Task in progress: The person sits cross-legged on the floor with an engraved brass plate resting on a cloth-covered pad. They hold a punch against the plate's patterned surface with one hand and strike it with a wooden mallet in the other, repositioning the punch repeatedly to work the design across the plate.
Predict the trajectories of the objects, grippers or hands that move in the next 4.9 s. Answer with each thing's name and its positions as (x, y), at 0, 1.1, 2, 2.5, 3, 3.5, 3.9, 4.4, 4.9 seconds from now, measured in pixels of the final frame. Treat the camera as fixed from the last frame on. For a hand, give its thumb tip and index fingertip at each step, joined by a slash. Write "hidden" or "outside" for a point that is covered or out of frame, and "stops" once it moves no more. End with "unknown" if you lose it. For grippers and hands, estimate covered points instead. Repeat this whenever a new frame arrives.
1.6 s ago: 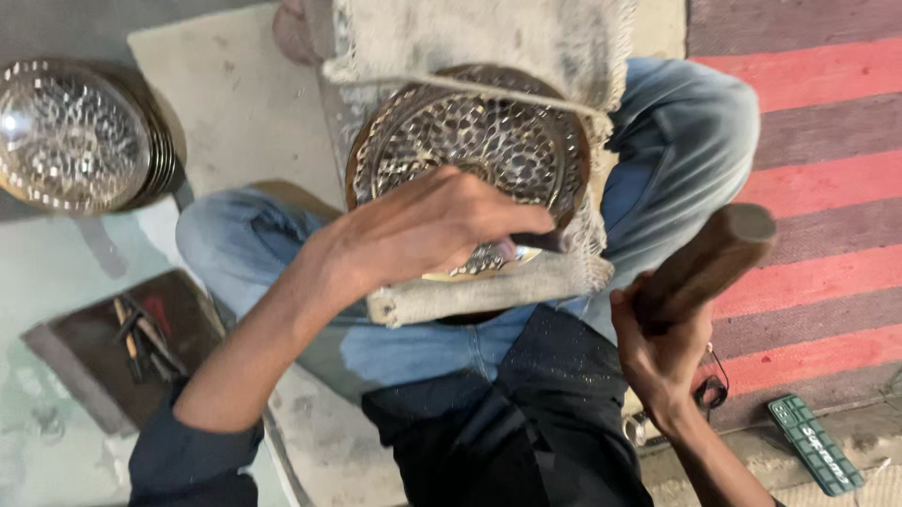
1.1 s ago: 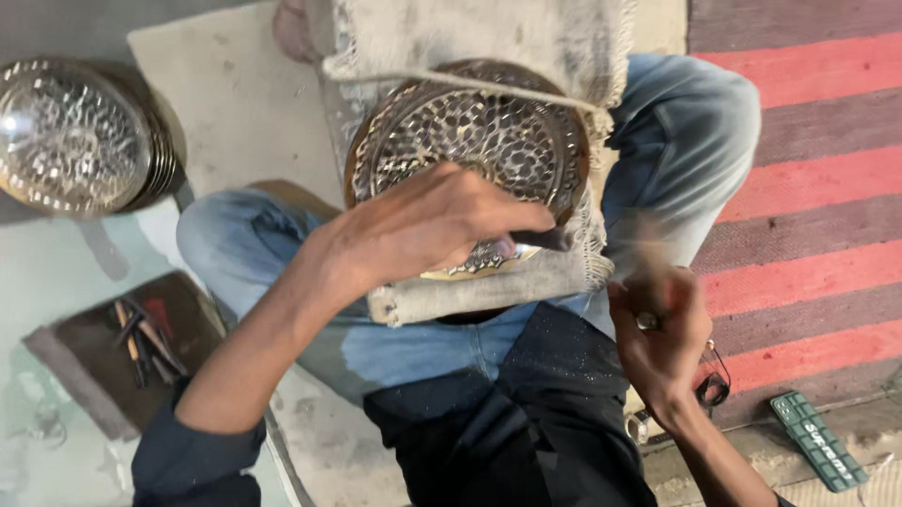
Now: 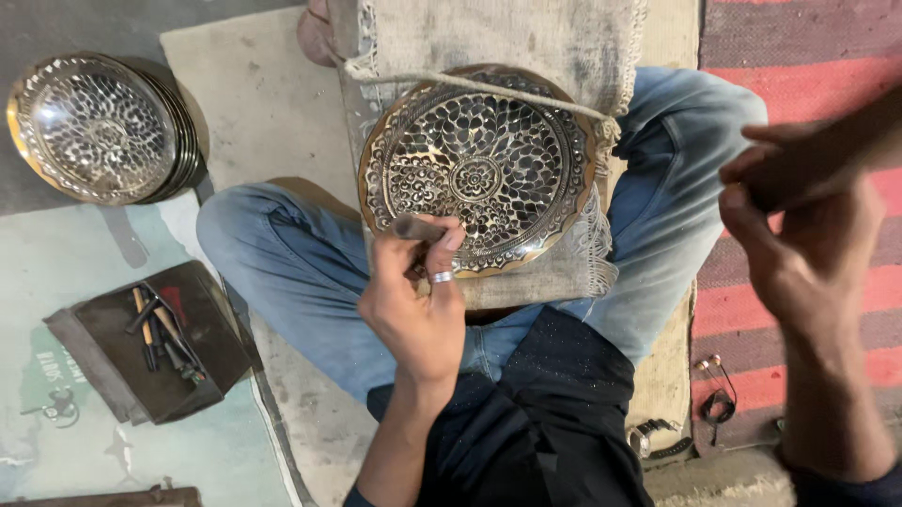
metal punch: (421, 230) (436, 229) (438, 226) (436, 221) (431, 216) (421, 232) (524, 203) (545, 218) (543, 219)
wooden mallet with red tape: (832, 152) (535, 154) (538, 155) (576, 99) (585, 65) (570, 103) (821, 85) (697, 201) (646, 197)
left hand: (450, 226)/(431, 216) (438, 250)/(441, 216) (436, 254)/(436, 218) (437, 250)/(436, 208) (435, 241)/(433, 205) (443, 231)/(432, 211) (493, 214)/(533, 187) (501, 215)/(542, 200) (492, 213)/(541, 198)
right hand: (730, 191)/(767, 142) (655, 112)/(614, 71) (643, 120)/(634, 67) (662, 123)/(621, 83) (657, 86)/(657, 25) (671, 111)/(657, 78) (724, 194)/(781, 120) (696, 215)/(740, 166) (679, 203)/(693, 173)

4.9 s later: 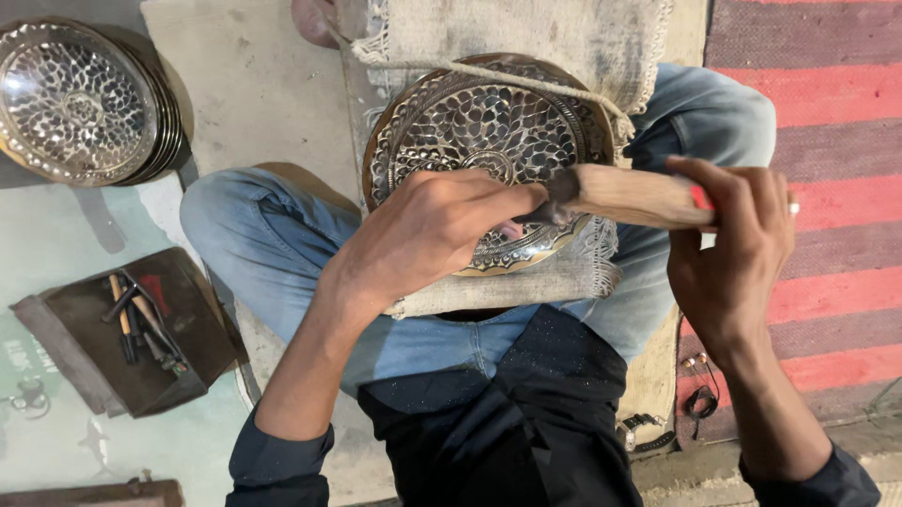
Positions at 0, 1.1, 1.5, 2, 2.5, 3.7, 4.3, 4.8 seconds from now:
metal punch: (540, 214) (539, 216) (539, 218) (542, 212) (434, 187) (463, 206) stops
wooden mallet with red tape: (641, 196) (630, 206) (630, 210) (807, 214) (819, 141) (625, 71) (604, 122) (600, 132)
left hand: (489, 206)/(540, 193) (480, 203)/(537, 197) (482, 198)/(543, 197) (487, 200)/(537, 197) (477, 208)/(451, 165) (456, 237)/(467, 195) stops
right hand: (673, 202)/(690, 173) (651, 207)/(671, 202) (655, 205)/(675, 208) (681, 198)/(744, 168) (710, 205)/(775, 150) (712, 118)/(651, 76) (665, 122)/(683, 33) (692, 112)/(651, 82)

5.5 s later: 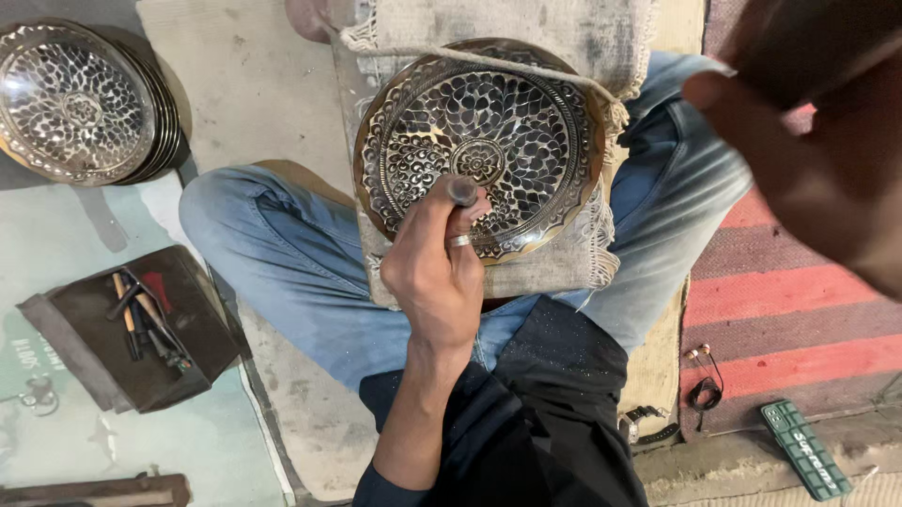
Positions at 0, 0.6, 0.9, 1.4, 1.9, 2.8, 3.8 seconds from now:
metal punch: (464, 193) (451, 182) (438, 161) (440, 204) (433, 214) hidden (433, 198)
wooden mallet with red tape: (817, 42) (844, 124) (796, 227) (792, 18) (531, 100) (568, 118) (540, 81)
left hand: (452, 213)/(460, 176) (470, 188)/(471, 160) (475, 168)/(456, 138) (453, 196)/(444, 186) (445, 212)/(445, 201) (447, 210)/(444, 194) (444, 212)/(444, 184)
right hand: (702, 106)/(729, 50) (772, 173)/(825, 97) (710, 219)/(753, 191) (762, 91)/(822, 31) (703, 47)/outside (705, 40)/outside (734, 16)/outside

